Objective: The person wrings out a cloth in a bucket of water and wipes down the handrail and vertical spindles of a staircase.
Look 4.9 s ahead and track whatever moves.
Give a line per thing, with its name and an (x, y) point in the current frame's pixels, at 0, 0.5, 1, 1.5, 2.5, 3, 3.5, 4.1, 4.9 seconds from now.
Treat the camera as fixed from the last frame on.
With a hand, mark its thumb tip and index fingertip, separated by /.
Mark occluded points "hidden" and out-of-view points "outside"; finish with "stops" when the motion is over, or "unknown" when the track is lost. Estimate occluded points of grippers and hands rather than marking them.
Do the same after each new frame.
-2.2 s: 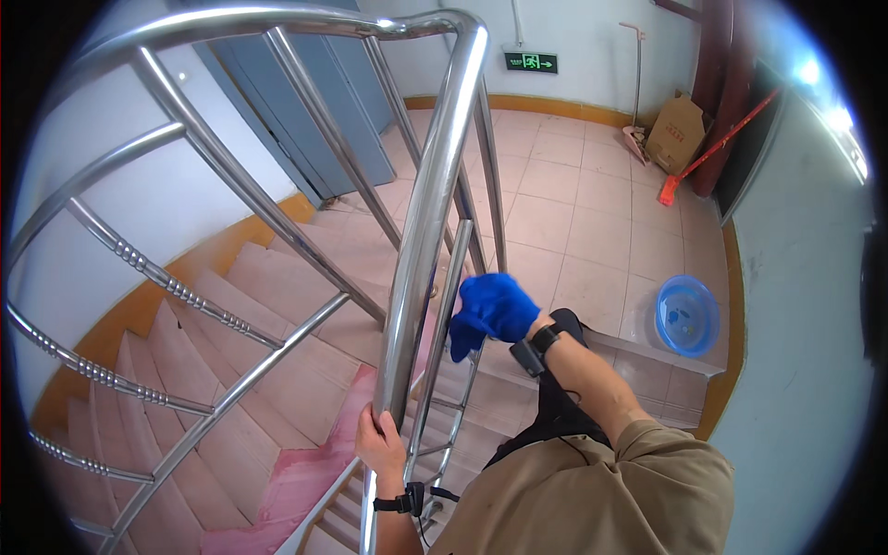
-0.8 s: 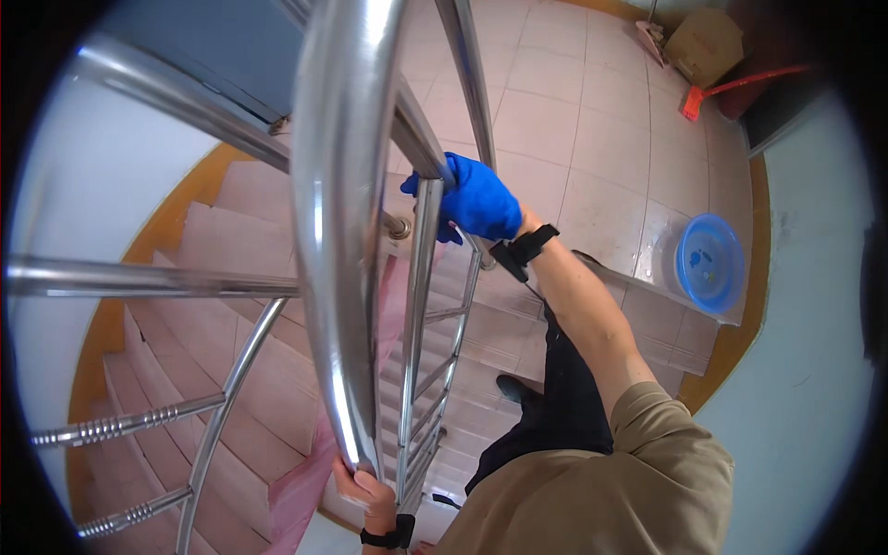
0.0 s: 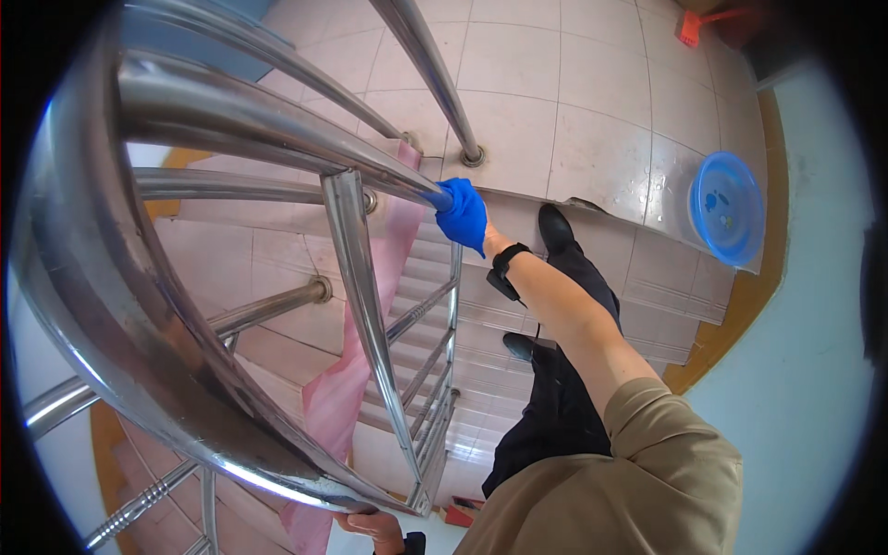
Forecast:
blue cleaning cloth: (463, 215) (449, 208) (450, 206) (470, 215) (403, 170) (421, 190) (432, 306) (218, 322) (258, 309)
left hand: (346, 517)/(330, 488) (344, 509)/(344, 486) (341, 517)/(346, 494) (346, 519)/(346, 495) (356, 472)/(339, 453) (362, 462)/(342, 443) (366, 459)/(340, 449) (342, 478)/(317, 472) (301, 329)/(236, 318)
right hand: (440, 208)/(432, 186) (417, 204)/(420, 180) (419, 208)/(416, 183) (451, 211)/(448, 201) (358, 145)/(346, 110) (380, 186)/(385, 133) (394, 300)/(387, 303) (292, 325)/(172, 340) (213, 287)/(150, 243)

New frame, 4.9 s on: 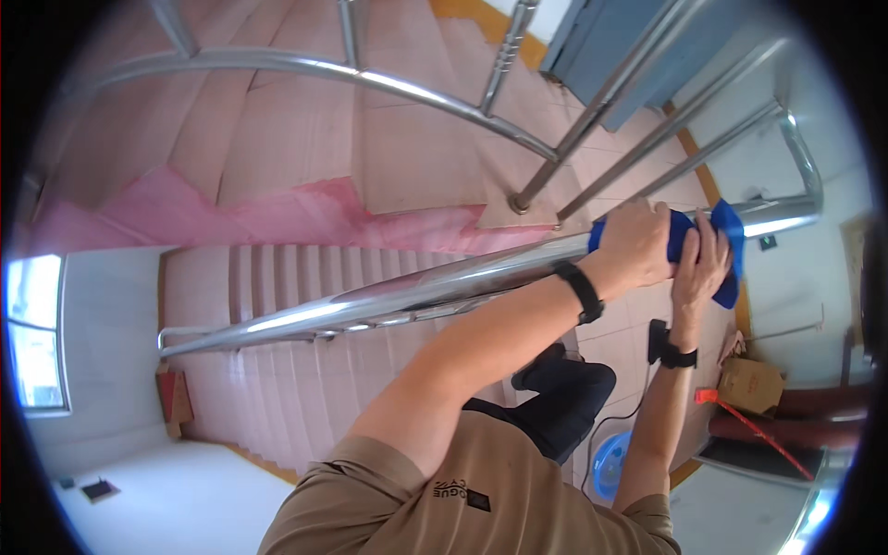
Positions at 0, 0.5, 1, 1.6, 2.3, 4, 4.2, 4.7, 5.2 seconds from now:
blue cleaning cloth: (677, 239) (617, 252) (497, 266) (469, 281) (605, 241) (691, 219) (711, 214) (655, 216) (558, 240)
left hand: (674, 256)/(658, 217) (587, 263)/(596, 219) (483, 304)/(488, 245) (420, 318)/(414, 266) (559, 279)/(543, 231) (678, 248)/(715, 188) (699, 244)/(742, 191) (624, 244)/(678, 248) (535, 275)/(585, 234)
right hand: (693, 231)/(705, 210) (631, 246)/(633, 222) (493, 265)/(499, 223) (476, 303)/(482, 265) (664, 208)/(677, 193) (703, 222)/(687, 210) (718, 224)/(705, 198) (621, 229)/(599, 197) (526, 241)/(494, 223)

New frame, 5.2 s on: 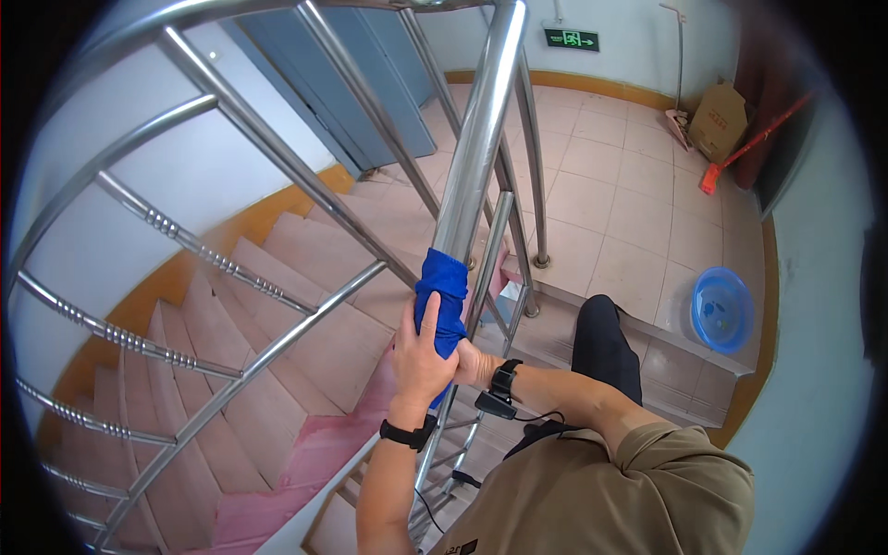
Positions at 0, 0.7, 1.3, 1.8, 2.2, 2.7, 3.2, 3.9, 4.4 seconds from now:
blue cleaning cloth: (443, 302) (426, 390) (431, 385) (422, 443) (446, 415) (486, 324) (523, 210) (508, 249) (502, 255)
left hand: (450, 343)/(432, 293) (430, 419)/(412, 385) (438, 396)/(401, 372) (428, 451)/(390, 441) (476, 442)/(448, 424) (482, 345)/(468, 329) (524, 212)/(504, 196) (501, 237)/(488, 228) (494, 243)/(481, 235)
right hand: (435, 323)/(409, 337) (444, 362)/(433, 365) (423, 406)/(414, 380) (428, 448)/(425, 440) (458, 405)/(455, 402) (489, 313)/(488, 305) (543, 190)/(508, 204) (536, 291)/(516, 301) (520, 349)/(521, 341)

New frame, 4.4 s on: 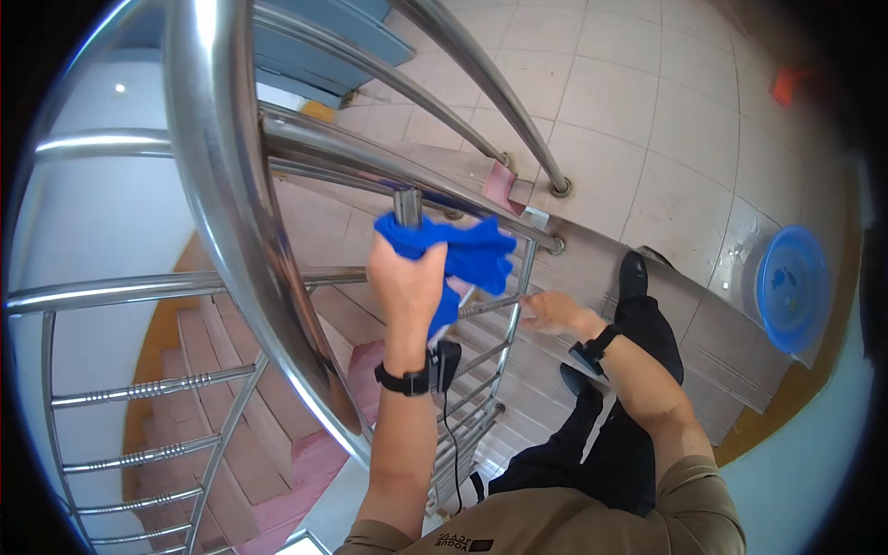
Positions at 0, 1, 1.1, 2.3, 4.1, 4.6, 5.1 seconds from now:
blue cleaning cloth: (452, 251) (447, 333) (448, 337) (438, 311) (466, 374) (457, 391) (463, 363)
left hand: (437, 234)/(416, 224) (443, 331)/(419, 317) (442, 335)/(419, 321) (447, 301)/(422, 290) (459, 385)/(437, 370) (461, 392)/(441, 384) (461, 367)/(435, 352)

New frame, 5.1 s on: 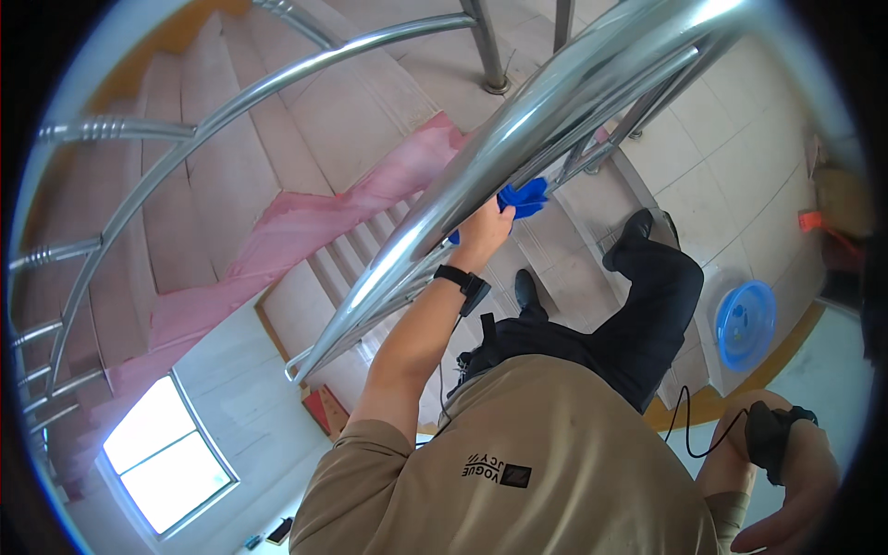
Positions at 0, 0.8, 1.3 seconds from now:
blue cleaning cloth: (516, 200) (497, 218) (576, 157)
left hand: (510, 204)/(494, 175) (504, 216)/(486, 191) (580, 151)/(560, 121)
right hand: outside (707, 343)/(705, 339) (660, 389)/(657, 389)

